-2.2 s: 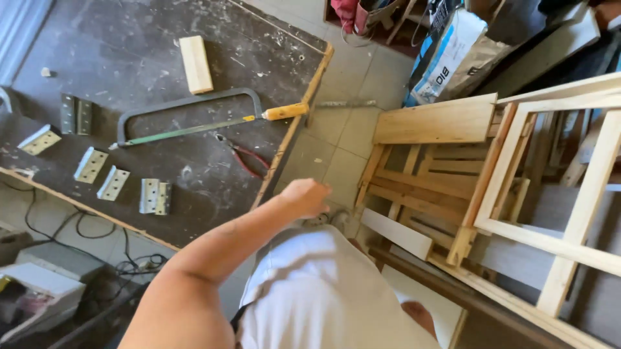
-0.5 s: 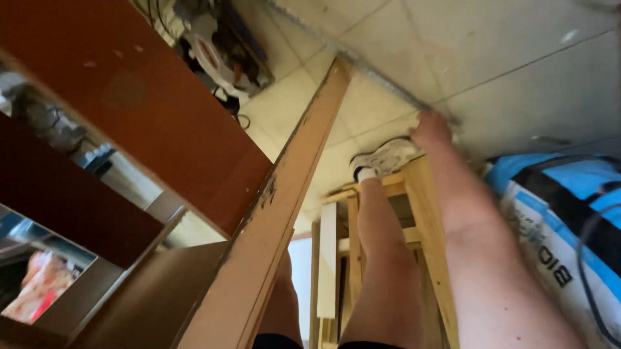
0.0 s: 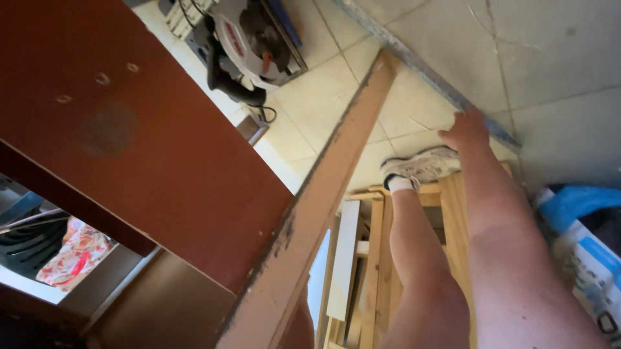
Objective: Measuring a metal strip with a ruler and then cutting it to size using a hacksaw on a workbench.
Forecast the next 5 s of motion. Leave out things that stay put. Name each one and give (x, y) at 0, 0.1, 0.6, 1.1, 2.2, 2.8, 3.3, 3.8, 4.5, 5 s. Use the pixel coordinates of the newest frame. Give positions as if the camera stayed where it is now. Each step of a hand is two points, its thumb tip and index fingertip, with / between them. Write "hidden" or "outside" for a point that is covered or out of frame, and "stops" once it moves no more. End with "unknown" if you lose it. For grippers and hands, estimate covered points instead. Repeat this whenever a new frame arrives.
long perforated metal angle strip: (393, 44) (386, 50) (341, 84) hidden hidden hidden hidden hidden hidden hidden
right hand: (439, 130)/(457, 114) (438, 129)/(457, 118) (451, 187)/(443, 184) outside unknown

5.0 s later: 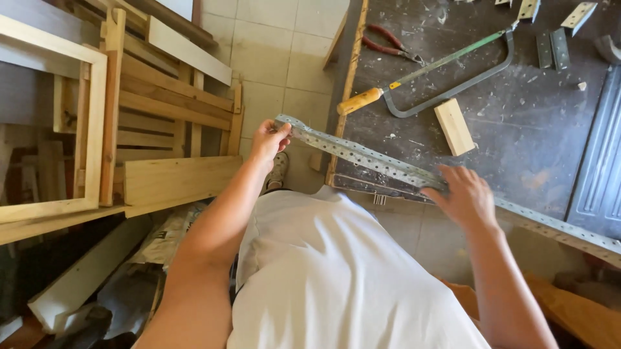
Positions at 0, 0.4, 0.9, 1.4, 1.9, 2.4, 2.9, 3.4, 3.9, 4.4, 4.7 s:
long perforated metal angle strip: (427, 179) (416, 181) (404, 168) (401, 171) (426, 177) (423, 170) (388, 163) (403, 162) (416, 170) (314, 109) (304, 102)
hacksaw with yellow handle: (441, 73) (441, 73) (441, 73) (441, 73) (442, 64) (306, 64) (282, 100) (294, 103) (292, 106) (298, 96) (303, 69)
left hand: (291, 124)/(283, 127) (299, 120)/(291, 120) (306, 116)/(297, 118) (341, 102)/(332, 86) (370, 101)/(368, 86) (251, 142)/(243, 134) (243, 169)/(242, 172) (255, 177)/(253, 183) (259, 179)/(254, 191) (249, 160)/(240, 179) (246, 143)/(230, 164)
right hand: (424, 189)/(439, 167) (343, 157)/(349, 135) (334, 142)/(341, 127) (335, 139)/(342, 126) (337, 137)/(344, 130) (333, 139)/(341, 131) (316, 130)/(322, 112) (317, 126)/(328, 110) (315, 126)/(328, 113) (313, 126)/(329, 115) (301, 120)/(321, 115)

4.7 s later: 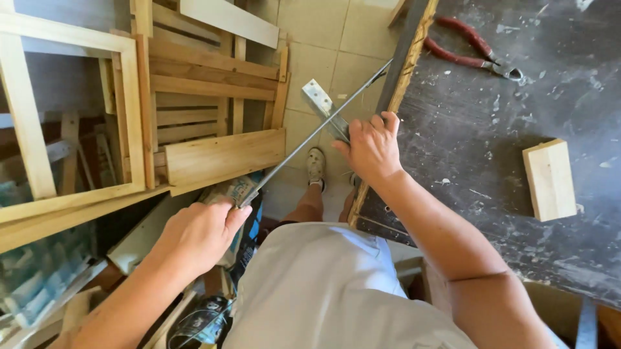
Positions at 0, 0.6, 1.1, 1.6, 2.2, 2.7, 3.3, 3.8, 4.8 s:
long perforated metal angle strip: (338, 123) (439, 201) (492, 237) (499, 241) (461, 220) (479, 247) (459, 210) (471, 209) (450, 200)
hacksaw with yellow handle: (315, 133) (297, 138) (293, 139) (288, 142) (302, 150) (312, 165) (308, 146) (255, 84) (301, 135)
left hand: (243, 213)/(230, 227) (242, 213)/(214, 241) (244, 211)/(221, 239) (242, 212)/(228, 236) (258, 229)/(238, 254) (268, 239)/(259, 247) (268, 220)/(257, 216) (254, 180)/(247, 186) (258, 210)/(254, 200)
right hand: (332, 146)/(357, 140) (332, 155)/(353, 145) (329, 148)/(358, 144) (330, 151)/(354, 140) (355, 169)/(361, 139) (367, 180)/(371, 154) (364, 142)/(372, 121) (366, 125)/(382, 107) (363, 119)/(377, 100)

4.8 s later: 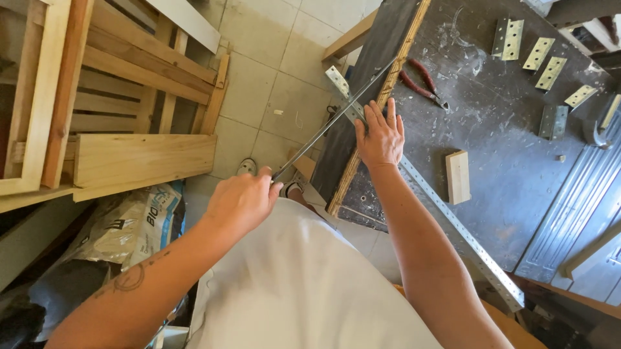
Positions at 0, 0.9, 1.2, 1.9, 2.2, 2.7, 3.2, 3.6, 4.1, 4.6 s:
long perforated metal angle strip: (419, 184) (426, 185) (429, 184) (424, 185) (433, 182) (435, 194) (432, 191) (434, 191) (419, 193) (415, 191)
hacksaw with yellow handle: (332, 121) (353, 106) (350, 106) (353, 111) (363, 92) (365, 110) (367, 112) (379, 107) (384, 98) (371, 94)
left hand: (277, 189)/(263, 182) (311, 156)/(292, 170) (311, 159)/(285, 178) (316, 160)/(292, 178) (321, 156)/(293, 177) (329, 170)/(299, 181) (333, 172)/(302, 186) (343, 150)/(313, 174) (350, 138)/(315, 155) (342, 138)/(311, 157)
right hand: (355, 120)/(366, 107) (352, 118)/(364, 106) (352, 118)/(363, 106) (351, 118)/(361, 106) (354, 119)/(361, 107) (360, 130)/(367, 112) (356, 129)/(365, 111) (355, 128)/(363, 111) (350, 123)/(363, 117) (328, 128)/(347, 121)

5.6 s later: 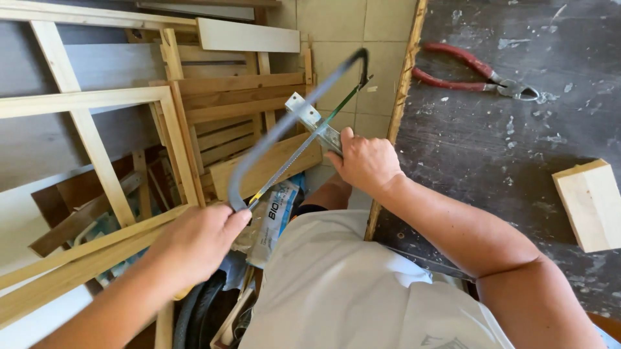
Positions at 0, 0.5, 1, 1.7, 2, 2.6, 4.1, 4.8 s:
long perforated metal angle strip: (330, 136) (326, 146) (325, 146) (453, 233) (455, 227) (462, 223) (360, 131) (436, 248)
hacksaw with yellow handle: (301, 136) (283, 145) (280, 128) (307, 157) (316, 152) (318, 144) (279, 159) (276, 165)
left hand: (246, 220)/(228, 245) (240, 208)/(235, 241) (239, 228)/(232, 261) (258, 246)/(253, 247) (270, 237)/(266, 235) (278, 229)/(271, 229) (253, 239)/(255, 248) (253, 247)/(247, 265)
right hand: (330, 156)/(351, 147) (326, 162)/(348, 153) (332, 170)/(350, 160) (337, 176)/(348, 163) (335, 175)/(346, 160) (334, 171)/(347, 152) (363, 157)/(372, 138) (422, 118)/(452, 94)

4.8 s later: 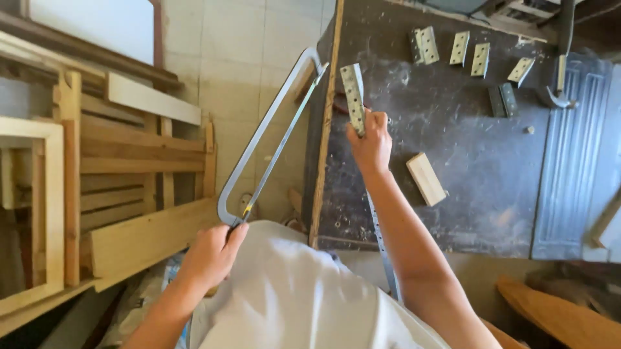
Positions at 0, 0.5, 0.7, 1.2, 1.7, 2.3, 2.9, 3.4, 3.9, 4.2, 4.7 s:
long perforated metal angle strip: (374, 213) (375, 23) outside (391, 61) (396, 88) (406, 52) (411, 55) (413, 57) (413, 63) (415, 72) (418, 79)
hacksaw with yellow handle: (272, 145) (226, 81) (192, 41) outside outside outside outside outside outside outside outside
left hand: (246, 225)/(233, 253) (203, 155)/(191, 172) (163, 125)/(148, 143) (210, 28)/(179, 29) outside outside outside outside outside outside outside
right hand: (350, 128)/(365, 111) (368, 44)/(387, 35) (369, 10)/(386, 8) outside outside/(398, 7) outside/(404, 3) outside/(403, 5) outside outside outside outside

